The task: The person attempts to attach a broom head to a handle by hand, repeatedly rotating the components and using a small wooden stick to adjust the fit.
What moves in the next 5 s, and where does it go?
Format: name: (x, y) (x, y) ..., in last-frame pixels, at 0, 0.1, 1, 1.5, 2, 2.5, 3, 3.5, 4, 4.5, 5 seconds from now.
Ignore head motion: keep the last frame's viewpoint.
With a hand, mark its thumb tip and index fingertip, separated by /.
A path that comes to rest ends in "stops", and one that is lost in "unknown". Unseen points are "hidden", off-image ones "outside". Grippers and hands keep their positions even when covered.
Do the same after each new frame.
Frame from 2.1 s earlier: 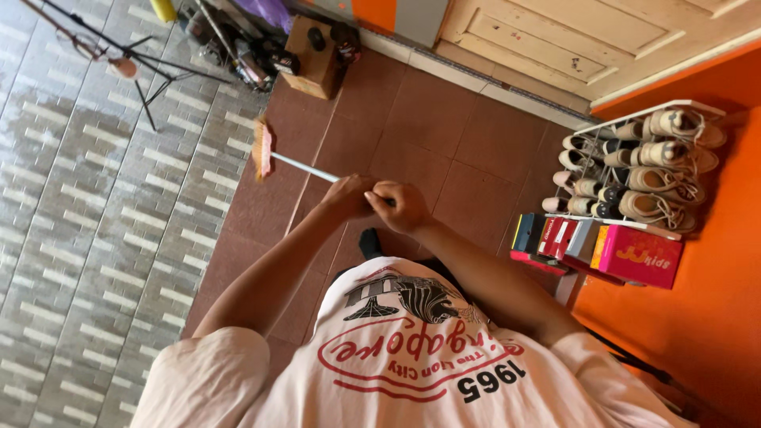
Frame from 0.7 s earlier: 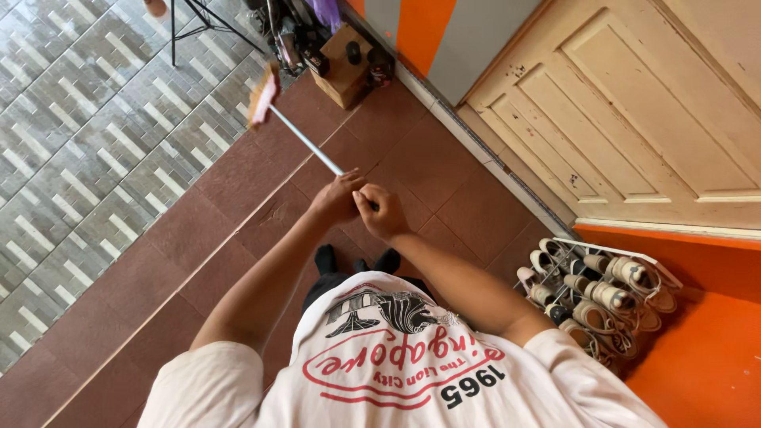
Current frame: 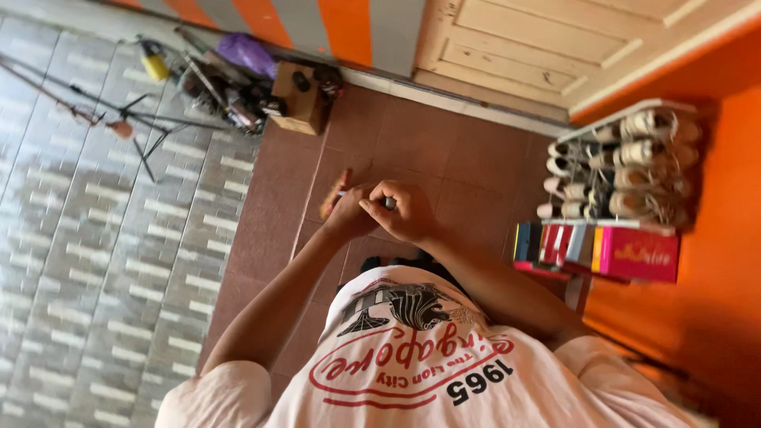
broom with pale handle and pink head: (347, 194) (403, 214) (604, 354) (530, 343) (500, 350) (326, 334) (332, 353) (247, 361) (374, 422) outside outside
left hand: (389, 208)/(389, 201) (401, 221)/(401, 219) (593, 358)/(600, 353) (538, 342)/(535, 337) (504, 341)/(504, 336) (379, 340)/(378, 332) (363, 347)/(360, 344) (311, 355)/(308, 352) (411, 424)/(407, 412) (480, 427)/(483, 424) outside
right hand: (368, 204)/(376, 204) (380, 218)/(390, 215) (607, 350)/(612, 356) (571, 360)/(569, 367) (494, 373)/(495, 368) (363, 356)/(373, 363) (299, 381)/(315, 375) (284, 385)/(296, 390) outside outside outside

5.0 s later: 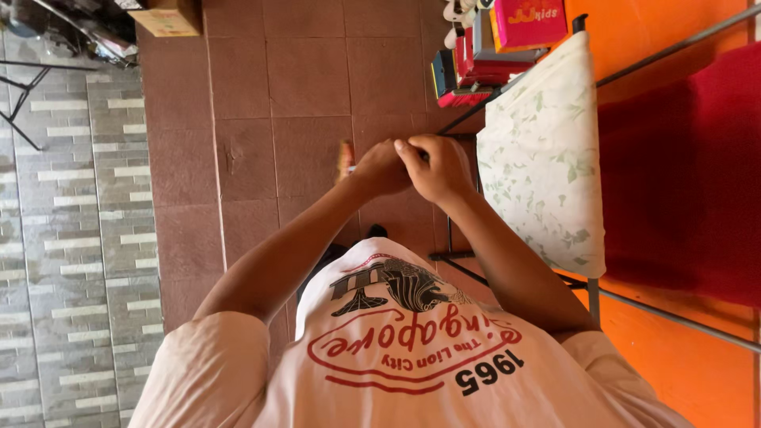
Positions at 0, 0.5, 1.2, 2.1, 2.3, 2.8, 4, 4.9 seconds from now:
broom with pale handle and pink head: (363, 164) (333, 180) (137, 235) (506, 303) (512, 304) (505, 280) (552, 313) (452, 217)
drying rack with red and floral towels: (583, 166) (583, 166) (583, 166) (583, 166) (583, 166) (580, 180) (580, 194) (463, 118)
left hand: (407, 170)/(407, 169) (347, 190)/(347, 188) (244, 219)/(240, 208) (530, 316)/(537, 297) (569, 329)/(577, 305) (588, 306)/(604, 284) (555, 321)/(551, 305) (457, 225)/(451, 209)
right hand: (399, 144)/(415, 161) (299, 182)/(322, 190) (227, 206)/(233, 213) (591, 355)/(596, 354) (645, 369)/(656, 368) (671, 336)/(690, 338) (665, 294)/(662, 294) (567, 177)/(572, 172)

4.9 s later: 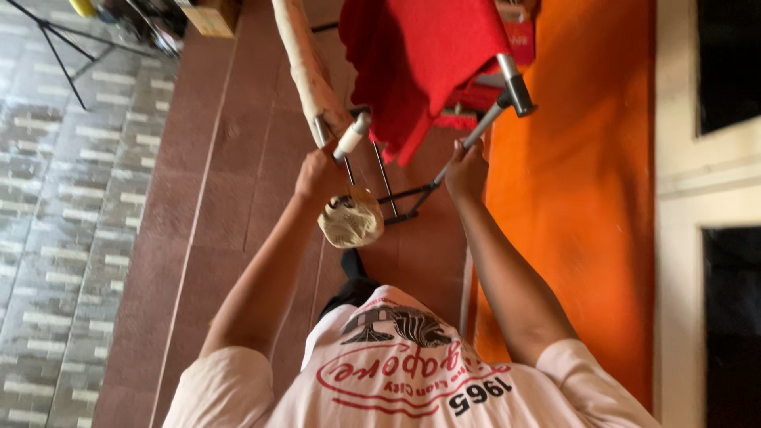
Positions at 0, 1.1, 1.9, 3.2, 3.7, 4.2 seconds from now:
broom with pale handle and pink head: (338, 155) (307, 5) outside outside outside outside
drying rack with red and floral towels: (380, 83) outside outside outside stops
left hand: (341, 163)/(339, 147) outside outside outside outside (498, 19)/(502, 18)
right hand: (458, 140)/(466, 138) outside outside outside outside outside

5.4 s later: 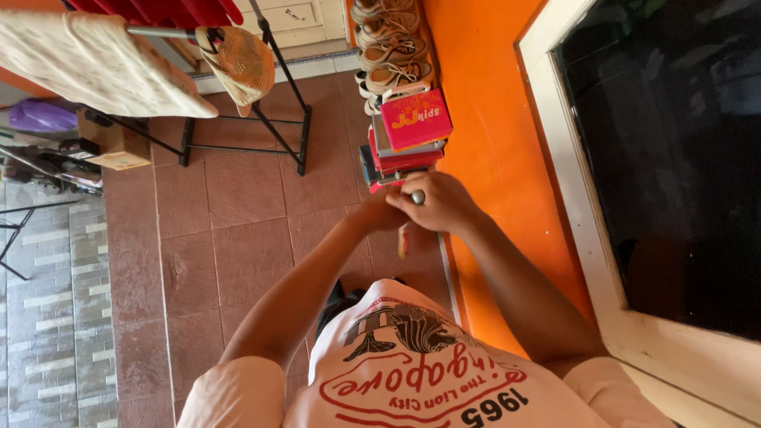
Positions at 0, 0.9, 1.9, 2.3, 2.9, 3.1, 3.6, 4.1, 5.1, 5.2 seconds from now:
broom with pale handle and pink head: (409, 219) (378, 230) (335, 296) (375, 298) (428, 357) (460, 381) (423, 418) (436, 418) outside outside
left hand: (411, 209)/(412, 205) (397, 225)/(394, 212) (363, 282)/(363, 280) (388, 302)/(386, 297) (441, 359)/(438, 348) (460, 377)/(455, 363) (450, 415)/(441, 398) (443, 406)/(445, 394) outside outside
right hand: (390, 201)/(409, 203) (376, 210)/(394, 218) (322, 283)/(338, 282) (345, 312)/(362, 314) (432, 372)/(444, 373) (439, 390)/(452, 385) (436, 419)/(443, 413) outside outside outside

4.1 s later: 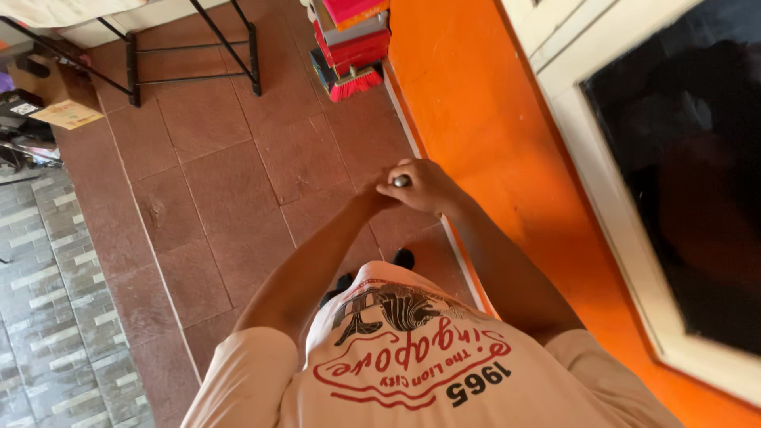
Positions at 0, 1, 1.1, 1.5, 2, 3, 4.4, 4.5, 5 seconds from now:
broom with pale handle and pink head: (400, 182) (429, 248) (427, 243) (416, 261) (445, 256) (221, 336) (289, 178) (277, 173) (157, 195)
left hand: (411, 191)/(411, 185) (443, 252)/(436, 260) (442, 251)/(436, 253) (439, 258)/(429, 254) (450, 248)/(448, 247) (290, 312)/(281, 307) (310, 178)/(312, 184) (306, 174)/(307, 173) (239, 185)/(229, 183)
right hand: (378, 191)/(392, 192) (409, 254)/(417, 264) (408, 256)/(417, 256) (426, 255)/(430, 259) (439, 249)/(451, 259) (259, 314)/(270, 322) (244, 169)/(267, 177) (234, 173)/(249, 174) (199, 161)/(206, 172)

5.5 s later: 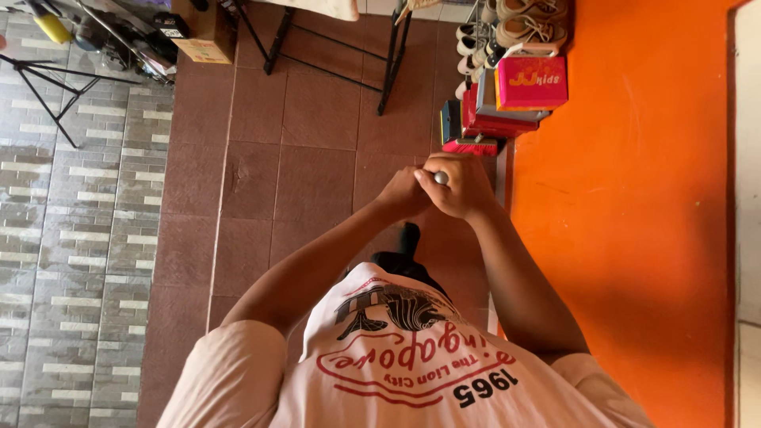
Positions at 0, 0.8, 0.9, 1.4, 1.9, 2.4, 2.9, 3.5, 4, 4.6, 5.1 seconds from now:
broom with pale handle and pink head: (438, 178) (330, 122) (324, 126) (327, 173) (181, 152) (227, 147) (199, 115) (192, 142) (232, 222) (193, 287) (281, 305)
left hand: (434, 188)/(430, 187) (385, 132)/(375, 130) (375, 126)/(366, 124) (342, 169)/(337, 162) (252, 177)/(247, 162) (251, 145)/(249, 143) (252, 122)/(245, 118) (218, 144)/(211, 143) (241, 216)/(236, 212) (231, 271)/(209, 269) (267, 286)/(257, 292)
right hand: (420, 170)/(431, 181) (383, 99)/(385, 111) (365, 97)/(373, 103) (321, 171)/(309, 164) (235, 170)/(226, 169) (210, 120)/(205, 128) (226, 111)/(222, 111) (182, 137)/(181, 142) (225, 212)/(222, 217) (218, 282)/(207, 293) (245, 295)/(244, 302)

